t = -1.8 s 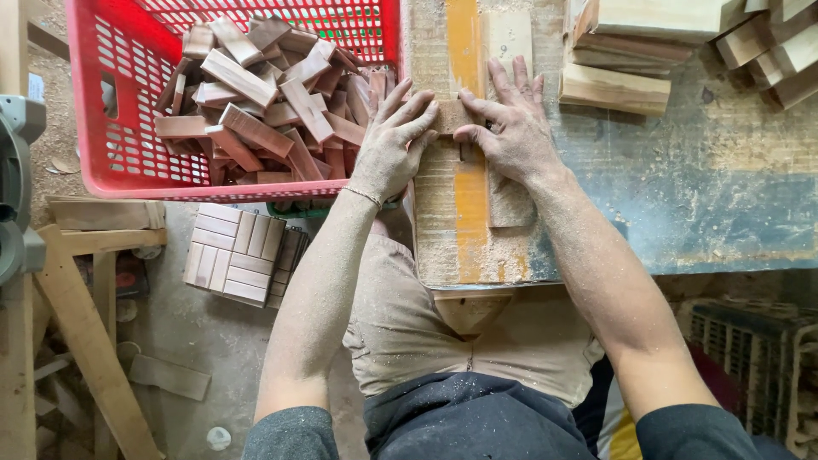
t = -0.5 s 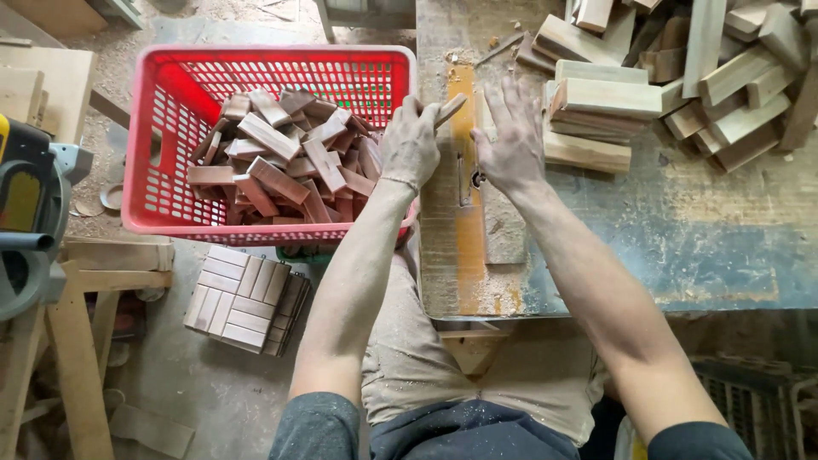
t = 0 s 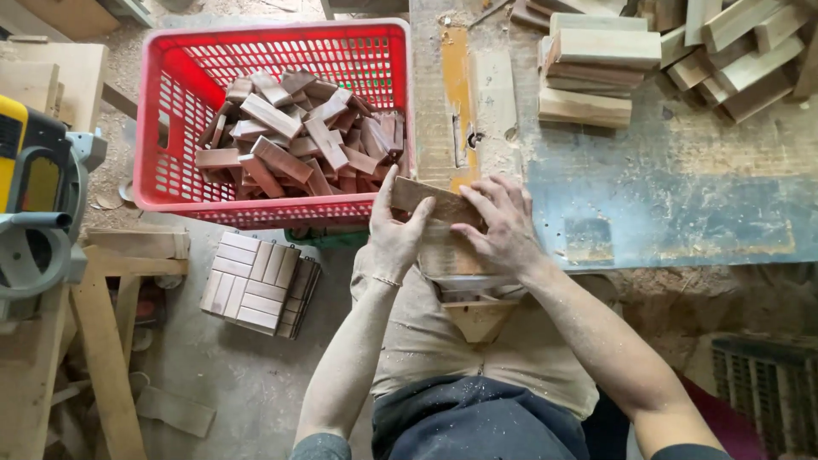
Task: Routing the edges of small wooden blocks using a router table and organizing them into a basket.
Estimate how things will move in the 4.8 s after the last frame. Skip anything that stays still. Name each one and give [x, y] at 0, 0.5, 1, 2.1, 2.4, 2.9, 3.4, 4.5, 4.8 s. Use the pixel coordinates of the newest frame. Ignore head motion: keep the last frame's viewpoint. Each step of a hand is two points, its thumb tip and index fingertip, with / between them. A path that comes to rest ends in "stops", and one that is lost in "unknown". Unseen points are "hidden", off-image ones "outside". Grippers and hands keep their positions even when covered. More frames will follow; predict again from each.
pale wooden block: [436, 202] [459, 187] [441, 222] [448, 163] [448, 157] [450, 152] [450, 144] [432, 88] [432, 157]
left hand: [426, 199]/[386, 163] [448, 210]/[444, 182] [440, 228]/[435, 198] [439, 153]/[439, 132] [437, 150]/[438, 128] [439, 145]/[437, 121] [438, 134]/[437, 112] [406, 71]/[416, 104] [400, 130]/[428, 171]
right hand: [450, 231]/[462, 189] [481, 202]/[485, 167] [455, 224]/[456, 189] [457, 153]/[451, 126] [457, 146]/[451, 120] [450, 139]/[449, 114] [449, 129]/[450, 104] [466, 86]/[470, 52] [457, 132]/[452, 96]

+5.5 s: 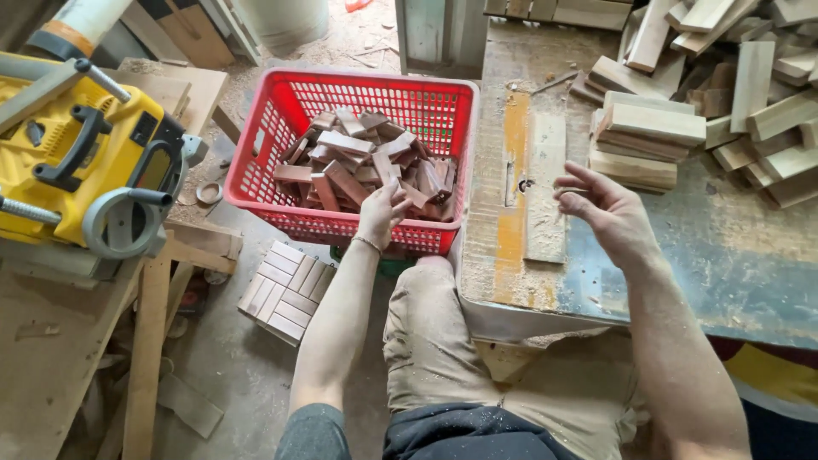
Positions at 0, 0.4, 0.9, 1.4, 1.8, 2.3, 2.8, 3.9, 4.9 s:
yellowish wooden block: [633, 171] [633, 171] [633, 171] [503, 181] [481, 233] [490, 236] [492, 205] [499, 177] [494, 186]
left hand: [395, 176]/[394, 185] [589, 199]/[582, 168] [612, 200]/[597, 147] [524, 204]/[522, 141] [508, 255]/[524, 204] [488, 250]/[487, 215] [491, 213]/[490, 180] [493, 176]/[493, 148] [484, 184]/[488, 203]
right hand: [562, 199]/[569, 164] [651, 212]/[699, 186] [647, 210]/[699, 184] [510, 250]/[519, 220] [535, 242]/[540, 219] [496, 245]/[503, 214] [496, 206]/[505, 178] [503, 173]/[505, 146] [519, 159]/[512, 157]

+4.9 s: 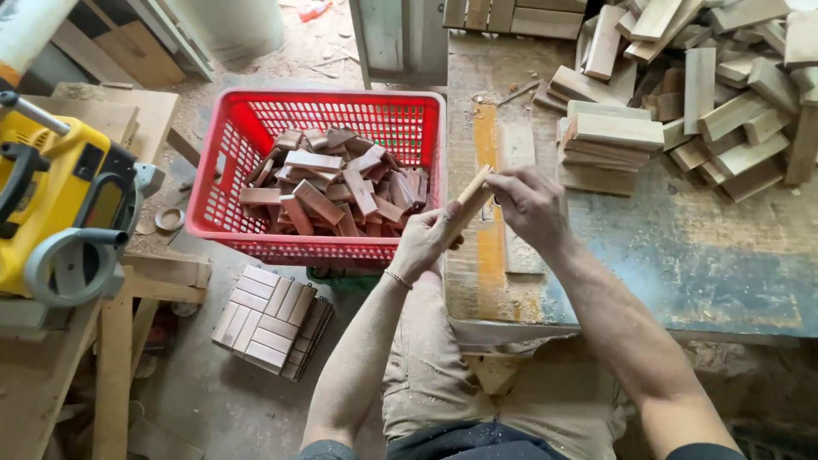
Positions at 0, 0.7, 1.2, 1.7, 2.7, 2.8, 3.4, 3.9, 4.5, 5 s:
yellowish wooden block: [468, 202] hidden hidden [280, 182] stops
tan wooden block: [596, 180] [596, 180] [600, 186] [491, 227] [477, 223] [477, 214] [482, 189] [469, 175] [429, 187] [450, 276]
left hand: [460, 206]/[464, 223] [464, 184]/[453, 174] [567, 202]/[571, 168] [463, 216]/[463, 208] [474, 230]/[470, 205] [473, 220]/[470, 195] [474, 191]/[472, 170] [475, 183]/[470, 162] [459, 204]/[445, 200] [467, 272]/[491, 285]
right hand: [493, 182]/[486, 181] [613, 215]/[645, 190] [624, 209]/[650, 187] [545, 239]/[545, 230] [482, 227]/[489, 201] [481, 217]/[488, 192] [483, 191]/[485, 164] [522, 196]/[527, 163] [639, 269]/[645, 239] [526, 306]/[518, 282]

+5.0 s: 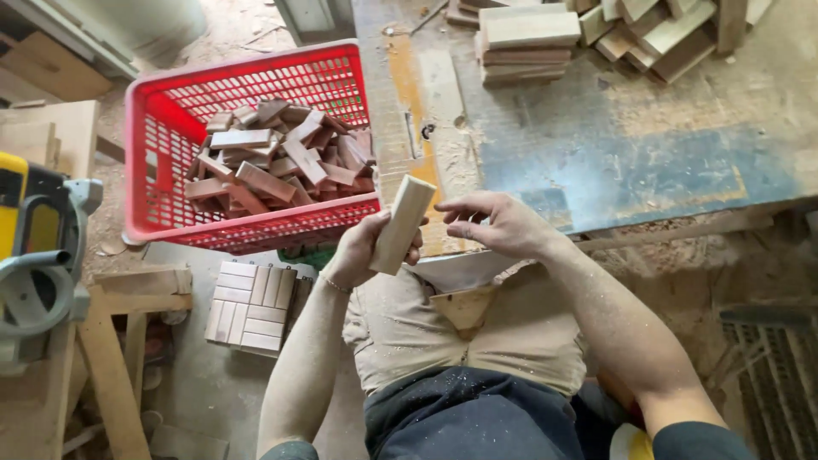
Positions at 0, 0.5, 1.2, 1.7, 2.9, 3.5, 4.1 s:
tan wooden block: [403, 225] [257, 173] [301, 197] stops
cream wooden block: [532, 29] [532, 29] [532, 29] [538, 47] [381, 210] [407, 184] [402, 137]
left hand: [389, 210]/[420, 219] [265, 155]/[244, 169] [506, 82]/[498, 41] [509, 69]/[513, 35] [353, 205]/[353, 194] [409, 204]/[405, 178] [403, 156]/[398, 133]
right hand: [449, 231]/[439, 209] [522, 216]/[509, 203] [591, 258]/[585, 247] [592, 265]/[590, 261] [408, 216]/[402, 187] [410, 204]/[416, 173] [400, 148]/[404, 122]

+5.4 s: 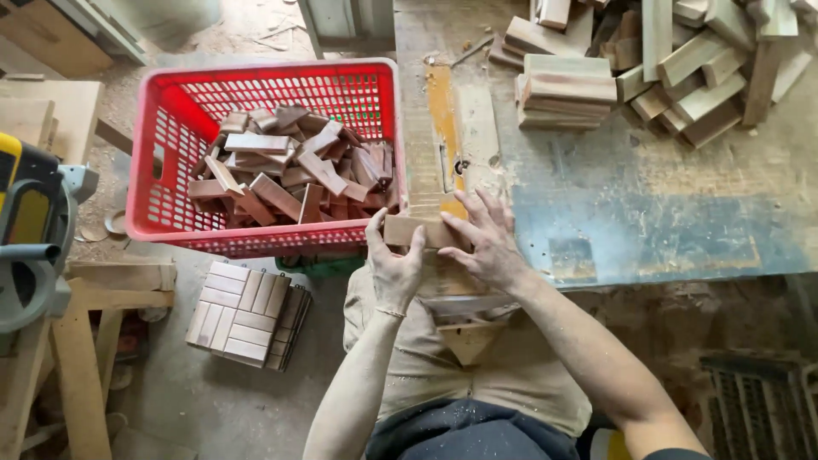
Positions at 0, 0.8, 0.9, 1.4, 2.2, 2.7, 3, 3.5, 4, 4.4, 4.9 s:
cream wooden block: [426, 231] [437, 179] [438, 175] [440, 141] [316, 166] [284, 186] stops
pink-streaked wooden block: [571, 88] [571, 88] [571, 88] [571, 88] [571, 88] [566, 89] [565, 115] [460, 203] [430, 249] [446, 205] [443, 164]
left hand: [424, 229]/[383, 205] [434, 188]/[429, 167] [433, 184]/[429, 163] [434, 155]/[432, 131] [295, 165]/[309, 169] [405, 172]/[395, 157] [519, 149]/[513, 104] [431, 194]/[424, 187] [420, 245]/[382, 215] [440, 218]/[438, 195] [433, 176]/[434, 156]
right hand: [436, 255]/[441, 215] [433, 187]/[434, 157] [433, 184]/[434, 153] [434, 153]/[434, 122] [453, 160]/[451, 136] [587, 112]/[588, 79] [589, 140]/[592, 105] [491, 230]/[505, 179] [455, 263]/[458, 229] [451, 219]/[456, 190] [451, 177]/[451, 152]

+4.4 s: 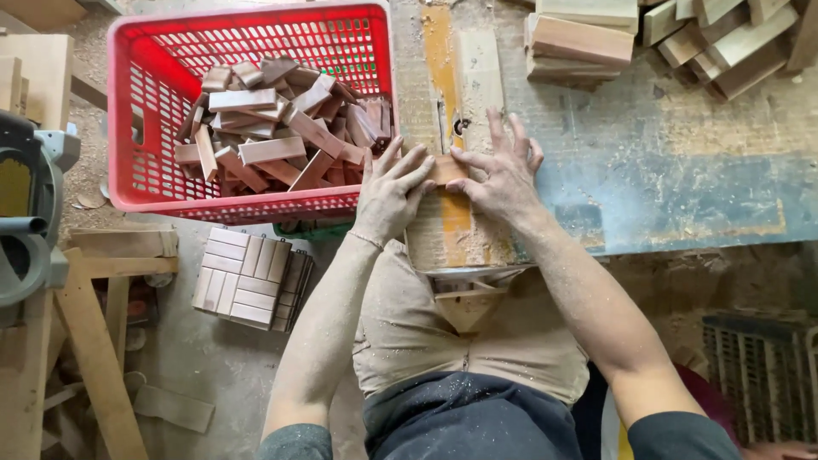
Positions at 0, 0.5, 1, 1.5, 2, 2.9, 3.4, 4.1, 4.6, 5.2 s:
pink-streaked wooden block: [442, 170] [439, 125] [438, 105] [435, 84] [422, 201] [441, 151] [440, 131] [434, 77] [425, 33] [364, 161]
left hand: [435, 185]/[434, 159] [428, 137]/[429, 114] [427, 118]/[428, 95] [430, 103]/[435, 81] [419, 195]/[378, 171] [439, 169]/[435, 143] [434, 149]/[431, 123] [429, 91]/[431, 69] [431, 42]/[428, 23] [355, 178]/[353, 165]
right hand: [447, 186]/[454, 154] [447, 138]/[448, 109] [440, 118]/[446, 89] [451, 106]/[465, 51] [436, 232]/[446, 183] [439, 171]/[442, 135] [437, 146]/[439, 107] [431, 88]/[431, 53] [431, 48]/[432, 11] [383, 161]/[363, 147]

